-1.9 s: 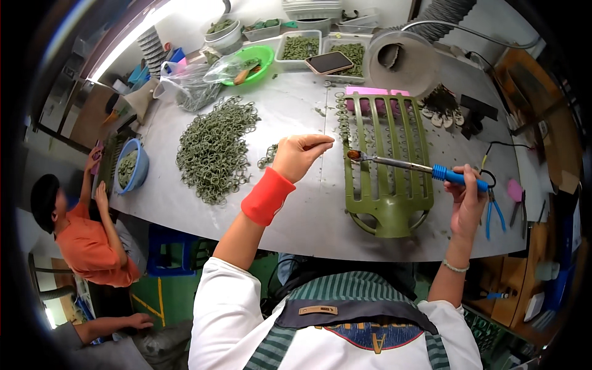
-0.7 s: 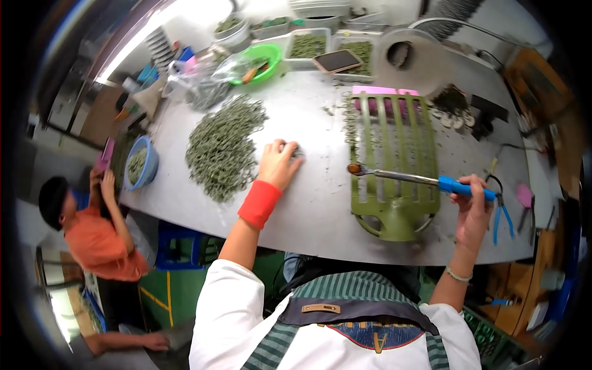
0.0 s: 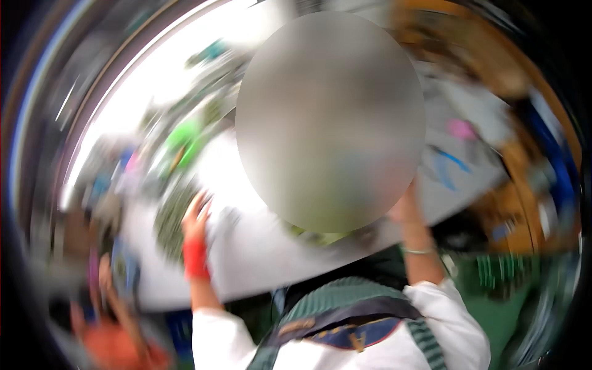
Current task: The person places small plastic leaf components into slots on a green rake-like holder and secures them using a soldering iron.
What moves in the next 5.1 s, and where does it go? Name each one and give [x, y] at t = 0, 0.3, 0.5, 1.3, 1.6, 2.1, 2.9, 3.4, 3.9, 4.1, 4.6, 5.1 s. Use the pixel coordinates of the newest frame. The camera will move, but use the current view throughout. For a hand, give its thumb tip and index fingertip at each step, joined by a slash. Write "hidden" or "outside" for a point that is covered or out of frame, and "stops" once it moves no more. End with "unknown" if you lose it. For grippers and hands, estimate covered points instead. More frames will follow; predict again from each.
blue-handled soldering iron: [339, 184] [340, 187] [344, 182] [336, 177] [331, 174] [339, 184] [338, 179] [344, 186] stops
small green plastic ring piece: hidden hidden [224, 204] [264, 188] [274, 188] hidden hidden hidden hidden hidden hidden hidden
left hand: [211, 205]/[206, 191] [212, 234]/[209, 234] [227, 207]/[222, 203] [261, 196]/[263, 189] [269, 188]/[270, 183] [225, 177]/[217, 180] [268, 196]/[270, 189] [255, 189]/[253, 183] [241, 192]/[239, 185] [236, 188]/[236, 182] [265, 202]/[264, 195] [274, 201]/[274, 197]
right hand: [385, 166]/[376, 168] [387, 157]/[380, 164] [389, 152]/[382, 161] [377, 152]/[370, 158] [367, 153]/[360, 159] [382, 154]/[375, 162] [379, 154]/[372, 161] [384, 157]/[377, 164] stops

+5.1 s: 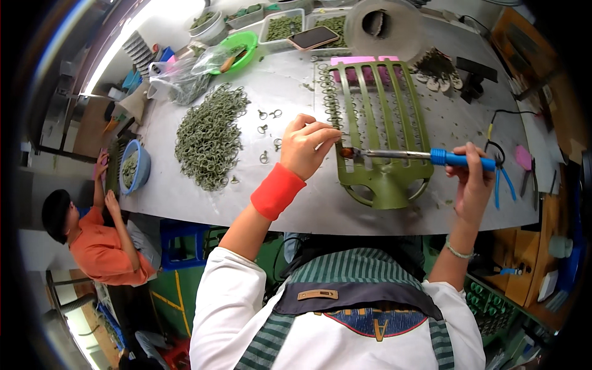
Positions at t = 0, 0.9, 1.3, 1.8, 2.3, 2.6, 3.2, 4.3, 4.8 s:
blue-handled soldering iron: [419, 155] [419, 157] [413, 154] [412, 153] [414, 168] [422, 168] [413, 162] [415, 86] [416, 86]
small green plastic ring piece: hidden hidden hidden hidden hidden [284, 131] [341, 156] hidden hidden
left hand: [334, 136]/[337, 132] [326, 147]/[331, 140] [334, 147]/[338, 142] [334, 146]/[338, 142] [262, 120]/[250, 114] [283, 135]/[286, 130] [337, 155]/[341, 151] [334, 67]/[335, 62] [339, 64]/[339, 60]
right hand: [472, 147]/[461, 149] [474, 149]/[462, 152] [463, 146]/[450, 149] [462, 146]/[450, 149] [470, 156]/[459, 160] [477, 159]/[465, 162] [464, 154]/[453, 156] [461, 87]/[450, 88] [460, 85]/[449, 86]

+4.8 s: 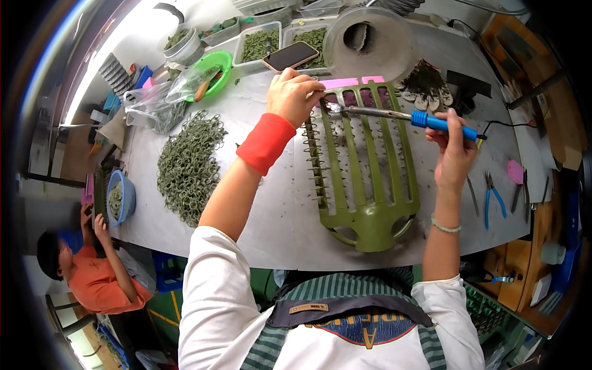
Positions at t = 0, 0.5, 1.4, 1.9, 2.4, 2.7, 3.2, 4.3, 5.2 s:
blue-handled soldering iron: [403, 116] [408, 125] [411, 131] [411, 130] [399, 118] [398, 120] [403, 129] [401, 124] [408, 135]
small green plastic ring piece: hidden hidden [235, 117] [249, 120] [320, 97] [320, 102] hidden hidden hidden
small green plastic ring piece: hidden hidden hidden hidden hidden hidden [236, 115] [323, 107] hidden
left hand: [318, 90]/[318, 85] [229, 135]/[227, 127] [251, 161]/[252, 154] [254, 120]/[248, 118] [318, 99]/[319, 95] [318, 103]/[319, 99] [239, 120]/[235, 117] [320, 108]/[321, 103] [239, 111]/[234, 110]
right hand: [454, 115]/[441, 115] [466, 125]/[453, 126] [470, 131]/[457, 133] [471, 130]/[458, 132] [449, 119]/[437, 119] [450, 117]/[438, 118] [461, 124]/[447, 127] [452, 123]/[440, 125] [463, 131]/[450, 134]

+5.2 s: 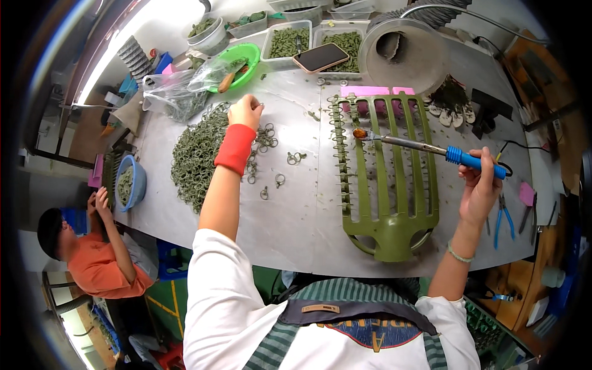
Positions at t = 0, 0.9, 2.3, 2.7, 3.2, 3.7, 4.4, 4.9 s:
blue-handled soldering iron: [435, 150] [436, 155] [436, 157] [437, 157] [436, 156] [439, 160] [439, 166] [430, 161]
small green plastic ring piece: [261, 105] [320, 95] hidden hidden hidden hidden hidden hidden
small green plastic ring piece: hidden hidden [294, 128] [295, 128] [352, 124] [359, 132] hidden hidden
small green plastic ring piece: hidden hidden hidden hidden hidden hidden [315, 132] [356, 139]
left hand: [263, 107]/[258, 106] [317, 102]/[312, 100] [264, 127]/[260, 127] [300, 123]/[287, 126] [345, 126]/[348, 121] [355, 127]/[355, 122] [309, 137]/[311, 130] [354, 139]/[357, 135]
right hand: [487, 152]/[474, 154] [487, 156]/[475, 157] [493, 160]/[480, 160] [494, 160]/[480, 160] [487, 158]/[475, 160] [490, 161]/[478, 162] [493, 168]/[481, 169] [482, 161]/[469, 162]

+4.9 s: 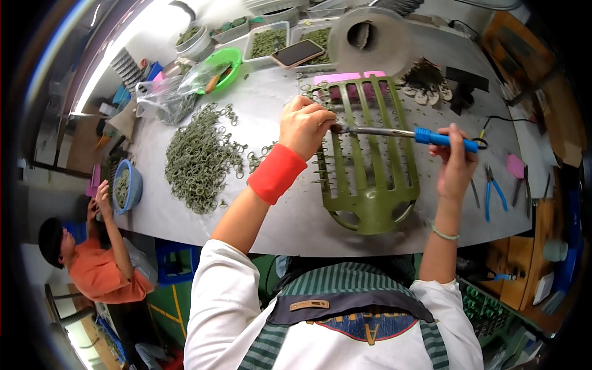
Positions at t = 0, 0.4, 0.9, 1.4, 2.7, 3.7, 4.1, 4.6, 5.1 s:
blue-handled soldering iron: [405, 134] [411, 144] [416, 144] [409, 141] [417, 150] [418, 155] [421, 160] [418, 163] [424, 165]
small green plastic ring piece: hidden hidden [317, 124] [336, 128] hidden hidden hidden hidden hidden
left hand: [331, 122]/[334, 117] [247, 129]/[235, 133] [308, 129]/[310, 123] [334, 129]/[336, 124] [338, 136]/[337, 130] [331, 143]/[333, 139] [337, 141]/[338, 137] [266, 155]/[260, 155] [264, 151]/[263, 148]
right hand: [457, 128]/[445, 132] [466, 134]/[455, 140] [471, 137]/[460, 141] [462, 135]/[451, 137] [469, 143]/[458, 146] [471, 147]/[460, 152] [474, 150]/[463, 153] [475, 151]/[464, 158] [480, 156]/[468, 161]

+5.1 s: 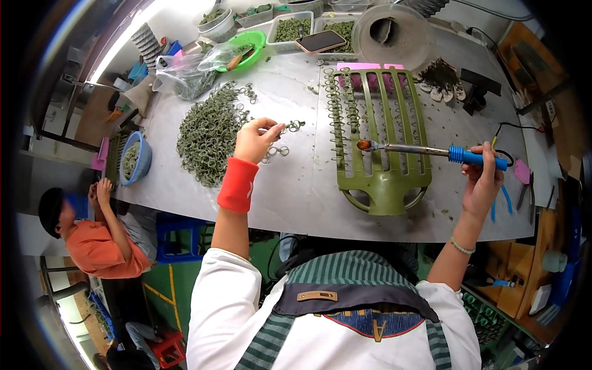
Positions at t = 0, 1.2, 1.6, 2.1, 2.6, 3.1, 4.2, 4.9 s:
blue-handled soldering iron: [436, 152] [429, 149] [430, 155] [436, 157] [431, 157] [434, 163] [431, 161] [434, 170]
small green plastic ring piece: [281, 128] [356, 134] hidden hidden hidden hidden hidden hidden
small green plastic ring piece: hidden hidden hidden [338, 131] [357, 142] hidden hidden hidden
small green plastic ring piece: hidden hidden hidden hidden hidden [311, 140] [361, 152] hidden
left hand: [281, 129]/[280, 127] [353, 133]/[356, 129] [286, 121]/[273, 132] [329, 136]/[332, 130] [354, 142]/[357, 137] [311, 138]/[304, 136] [354, 151]/[358, 147] [299, 118]/[287, 123]
right hand: [489, 147]/[477, 152] [479, 144]/[468, 147] [484, 148]/[473, 153] [488, 152]/[476, 157] [482, 151]/[470, 155] [488, 155]/[477, 161] [479, 156]/[468, 158] [487, 160]/[475, 166]

